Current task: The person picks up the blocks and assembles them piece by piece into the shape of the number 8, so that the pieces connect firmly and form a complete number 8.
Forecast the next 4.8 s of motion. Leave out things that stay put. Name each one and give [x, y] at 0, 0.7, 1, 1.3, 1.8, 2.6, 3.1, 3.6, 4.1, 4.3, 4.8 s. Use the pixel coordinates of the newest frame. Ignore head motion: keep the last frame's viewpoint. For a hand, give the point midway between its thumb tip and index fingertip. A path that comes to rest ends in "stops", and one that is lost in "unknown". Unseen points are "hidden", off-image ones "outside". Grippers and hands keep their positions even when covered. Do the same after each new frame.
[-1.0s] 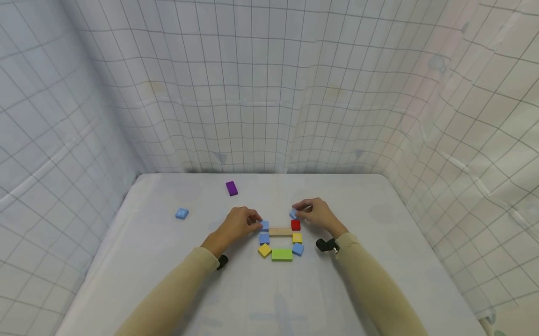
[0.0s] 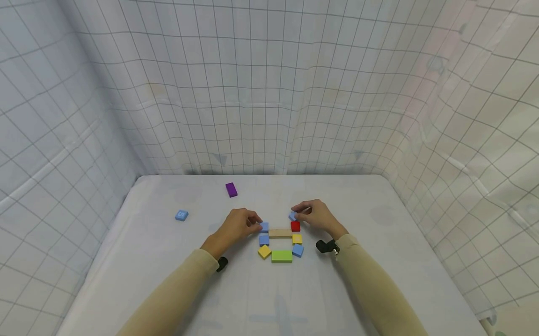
light blue square block: [181, 215] [181, 215] [181, 215] [181, 215] [181, 215] [181, 215] [181, 214] [185, 215] [192, 215] [199, 215] [219, 215]
left hand: [252, 225] [252, 226] [253, 225] [252, 226] [254, 225] [212, 206] [179, 209] [178, 214] [185, 215] [193, 215] [212, 215]

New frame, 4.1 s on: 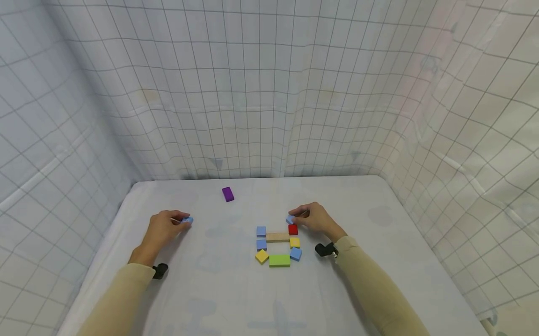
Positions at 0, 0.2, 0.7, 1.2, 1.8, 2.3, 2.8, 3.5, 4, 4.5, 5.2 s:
light blue square block: [188, 220] [195, 220] [215, 220] [230, 219] [243, 219] [250, 219] [258, 218] [262, 220] stops
left hand: [181, 221] [189, 221] [209, 220] [223, 220] [237, 219] [242, 216] [249, 216] [253, 217] stops

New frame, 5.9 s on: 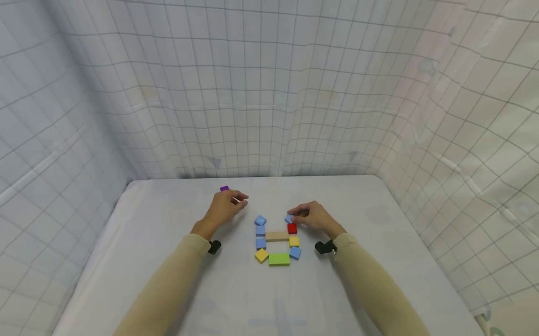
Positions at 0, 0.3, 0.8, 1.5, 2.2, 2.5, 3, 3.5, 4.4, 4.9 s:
purple rectangular block: [225, 189] [225, 189] [226, 193] [231, 194] [241, 196] [243, 197] [252, 199] [258, 202] [272, 209] [274, 211]
left hand: [238, 201] [228, 193] [222, 194] [226, 197] [235, 199] [238, 201] [244, 203] [249, 205] [262, 208] [264, 209]

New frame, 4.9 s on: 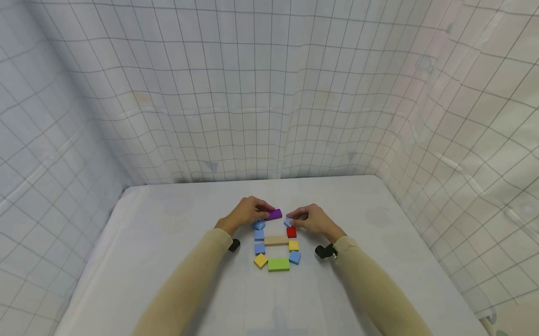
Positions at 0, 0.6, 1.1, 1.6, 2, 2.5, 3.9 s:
left hand: [262, 212] [264, 216] [265, 217] [265, 217] [264, 217] [252, 215] [250, 219]

